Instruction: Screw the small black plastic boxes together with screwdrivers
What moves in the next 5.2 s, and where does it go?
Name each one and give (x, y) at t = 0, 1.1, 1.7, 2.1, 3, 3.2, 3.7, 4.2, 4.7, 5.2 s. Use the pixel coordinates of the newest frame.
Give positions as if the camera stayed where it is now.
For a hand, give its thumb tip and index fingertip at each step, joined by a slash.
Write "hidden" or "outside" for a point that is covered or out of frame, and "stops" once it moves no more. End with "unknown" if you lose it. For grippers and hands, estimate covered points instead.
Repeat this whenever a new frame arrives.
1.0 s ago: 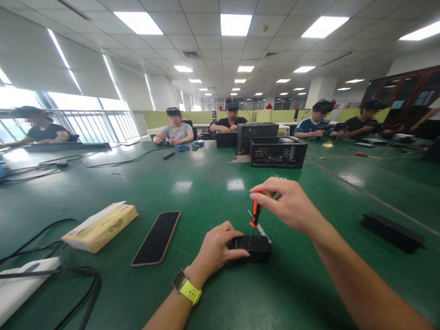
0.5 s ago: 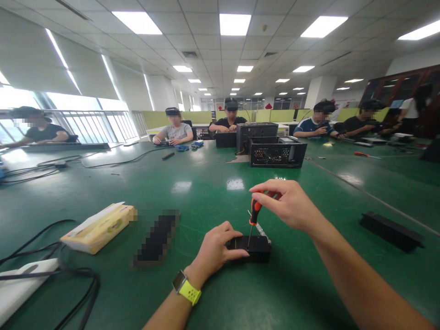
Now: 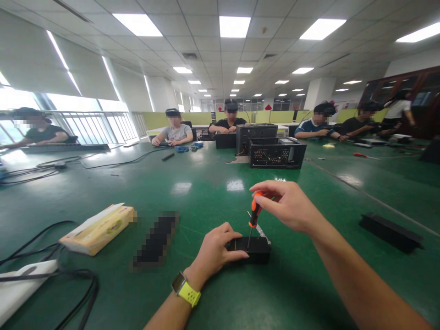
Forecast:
right hand: (256, 198)/(249, 195) (252, 198)/(246, 196) (250, 199)/(247, 198) (252, 199)/(247, 198) (252, 198)/(245, 199) (255, 197)/(246, 196) (251, 200)/(245, 200) (247, 207)/(245, 200) (252, 200)/(243, 195) (253, 200)/(245, 196)

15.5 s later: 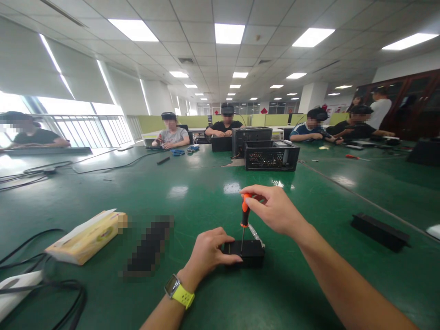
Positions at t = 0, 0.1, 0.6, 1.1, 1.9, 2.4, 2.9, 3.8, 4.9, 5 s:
orange and black screwdriver: (245, 220) (244, 221) (243, 220) (244, 220) (246, 220) (243, 220) (243, 220) hidden (307, 237) (308, 237)
clear tester screwdriver: (254, 232) (254, 232) (254, 232) (254, 232) (254, 232) (254, 232) (254, 232) (254, 232) (279, 228) (279, 229)
right hand: (245, 199)/(238, 197) (242, 200)/(238, 198) (240, 200)/(238, 196) (244, 198)/(240, 194) (245, 200)/(240, 197) (243, 197)/(237, 197) (241, 201)/(235, 195) (260, 242)/(266, 244) (283, 206)/(283, 212) (283, 207)/(283, 213)

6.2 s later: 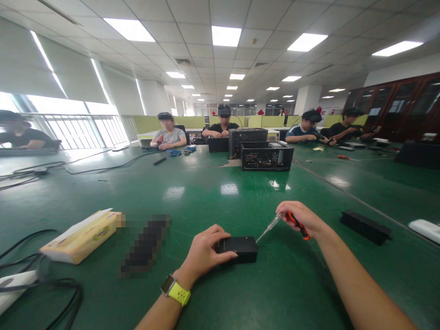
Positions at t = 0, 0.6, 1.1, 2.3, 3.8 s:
clear tester screwdriver: (272, 225) (275, 230) (273, 226) (270, 235) (267, 227)
right hand: (280, 210)/(278, 214) (282, 214)/(282, 217) (282, 212)/(282, 216) (275, 226)/(277, 230) (270, 219)/(272, 215)

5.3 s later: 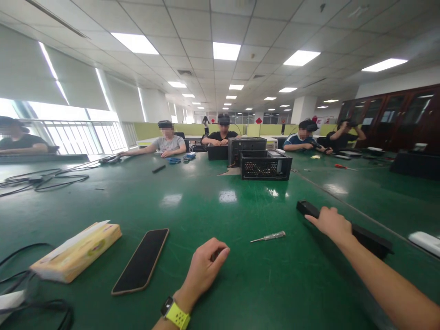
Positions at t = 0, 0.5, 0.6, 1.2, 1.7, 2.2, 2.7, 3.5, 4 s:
orange and black screwdriver: hidden hidden hidden (306, 267) (297, 245) (286, 240) (284, 234) (274, 238) (270, 236)
small black plastic box: (369, 241) (365, 242) (364, 242) (248, 283) stops
left hand: (228, 249)/(228, 256) (230, 253)/(228, 259) (230, 254)/(229, 260) (251, 308)/(247, 252) (251, 293)/(249, 270) stops

